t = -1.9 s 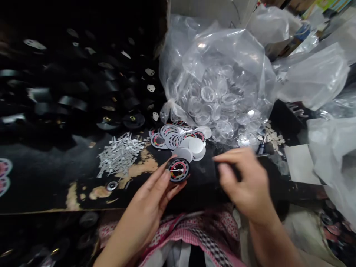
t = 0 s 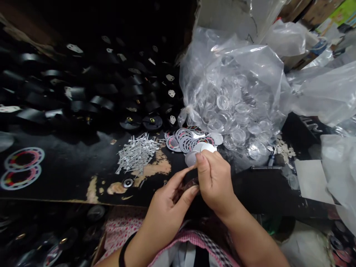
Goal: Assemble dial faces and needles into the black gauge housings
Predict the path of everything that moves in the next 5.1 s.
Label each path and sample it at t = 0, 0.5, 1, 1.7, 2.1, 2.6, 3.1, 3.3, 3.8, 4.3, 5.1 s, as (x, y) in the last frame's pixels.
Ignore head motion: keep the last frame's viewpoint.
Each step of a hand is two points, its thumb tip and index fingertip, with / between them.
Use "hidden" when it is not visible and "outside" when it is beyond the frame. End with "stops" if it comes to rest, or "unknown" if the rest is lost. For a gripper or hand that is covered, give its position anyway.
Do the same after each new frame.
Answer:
black gauge housing: (130, 122) (130, 122) (122, 145) (172, 163) (173, 162) (185, 168) (149, 189) (102, 195) (113, 171) (108, 183) (139, 163)
printed dial face: hidden hidden (194, 160) (189, 163) (190, 165) (189, 169) (148, 190) (97, 195) (105, 170) (99, 183) (135, 162)
left hand: (200, 181)/(199, 166) (87, 199)/(85, 177) (120, 139)/(125, 133) (161, 159)/(170, 152) (164, 158)/(174, 153) (179, 170)/(182, 156) (150, 189)/(150, 178) (101, 191)/(104, 187) (106, 169)/(112, 162) (97, 180)/(102, 172) (140, 163)/(140, 152)
right hand: (197, 155)/(197, 175) (163, 175)/(165, 186) (199, 168)/(198, 153) (193, 169)/(188, 155) (191, 169)/(193, 167) (190, 160)/(193, 161) (168, 170)/(167, 171) (156, 163)/(156, 164) (140, 168)/(145, 166) (152, 163)/(156, 164) (161, 166)/(162, 172)

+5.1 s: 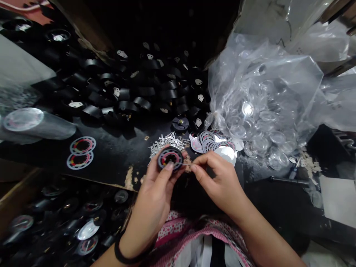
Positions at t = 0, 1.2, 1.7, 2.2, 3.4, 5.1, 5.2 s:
black gauge housing: (170, 159) (212, 181) hidden hidden (207, 174) hidden hidden
printed dial face: (170, 159) (212, 181) hidden hidden (205, 174) hidden hidden
white gauge needle: (189, 165) (211, 180) hidden hidden (206, 172) hidden hidden
left hand: (176, 161)/(174, 150) (205, 174)/(208, 174) unknown
right hand: (192, 165)/(192, 170) (306, 174)/(301, 168) (226, 189)/(224, 204) (228, 188)/(226, 201) (213, 174)/(212, 177) (206, 160)/(202, 170) (202, 165)/(203, 175)

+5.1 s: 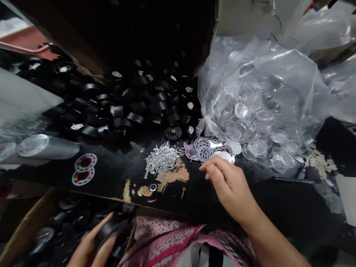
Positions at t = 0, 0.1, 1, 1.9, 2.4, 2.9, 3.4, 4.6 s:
black gauge housing: (173, 133) (173, 133) (189, 192) (182, 172) (192, 177) (201, 187) (198, 188) (168, 179)
printed dial face: hidden hidden hidden (214, 172) (204, 184) (203, 189) (199, 191) (167, 180)
right hand: (193, 171)/(192, 180) (191, 175)/(194, 186) (194, 198)/(193, 171) (207, 177)/(201, 162) (207, 180)/(205, 180) (206, 181)/(207, 183) (202, 183)/(205, 181) (185, 177)/(189, 177)

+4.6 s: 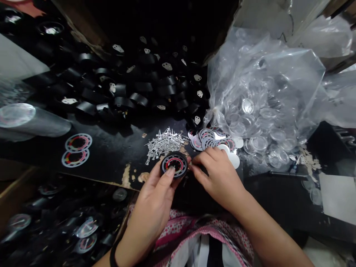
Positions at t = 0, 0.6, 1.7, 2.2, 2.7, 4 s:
black gauge housing: (174, 165) (197, 165) (213, 178) (213, 174) (215, 177) (207, 168)
printed dial face: (174, 165) (198, 167) (213, 178) (212, 172) (215, 177) (208, 168)
white gauge needle: (190, 165) (200, 170) (212, 177) (213, 177) (215, 177) (207, 168)
thin dark metal tool: (288, 175) (288, 175) (279, 172) hidden hidden (290, 175)
left hand: (173, 165)/(175, 156) (199, 170)/(197, 159) (206, 173)/(213, 174) (215, 176)/(215, 173) (214, 175)/(214, 173) (205, 166)/(201, 160)
right hand: (190, 165)/(193, 166) (206, 168)/(206, 175) (295, 167)/(293, 164) (227, 183)/(226, 201) unknown

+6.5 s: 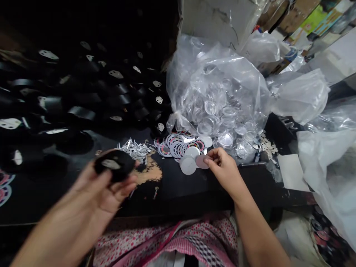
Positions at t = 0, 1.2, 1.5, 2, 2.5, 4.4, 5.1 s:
black gauge housing: (114, 165) (170, 181) (168, 183) (118, 193) (112, 175) (161, 185) (178, 183)
printed dial face: (202, 162) (171, 181) (168, 186) (118, 194) (112, 175) (161, 185) (177, 180)
white gauge needle: hidden hidden hidden hidden hidden (162, 186) (173, 187)
left hand: (121, 167)/(122, 160) (161, 182)/(166, 170) (167, 187)/(169, 172) (121, 192)/(120, 181) (110, 175)/(116, 163) (162, 184)/(160, 178) (180, 183)/(184, 180)
right hand: (205, 160)/(206, 157) (174, 173)/(170, 172) (172, 180)/(175, 174) (147, 158)/(152, 158) (145, 165)/(148, 166) (268, 160)/(260, 157) (187, 188)/(180, 208)

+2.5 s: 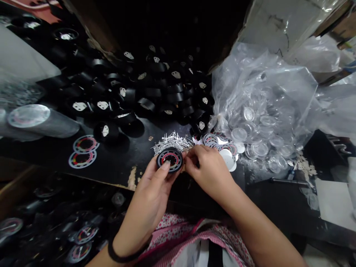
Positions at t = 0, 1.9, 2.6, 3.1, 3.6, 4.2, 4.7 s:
black gauge housing: (170, 160) (200, 179) (215, 181) (217, 186) (215, 177) stops
printed dial face: (170, 160) (200, 179) (214, 178) (217, 186) (215, 177) (213, 175) (215, 178)
white gauge needle: hidden (200, 180) (210, 183) (217, 185) (214, 177) stops
thin dark metal tool: (288, 182) (299, 182) hidden hidden (297, 180) (313, 179) (313, 179)
left hand: (169, 160)/(172, 151) (202, 178)/(197, 172) (219, 181)/(219, 180) (216, 180)/(218, 178) (210, 174)/(211, 171) stops
right hand: (187, 158)/(189, 159) (319, 181)/(307, 176) (237, 188)/(233, 204) (266, 191)/(262, 202) (300, 180)/(293, 176) (219, 174)/(217, 180) (242, 141)/(236, 131)

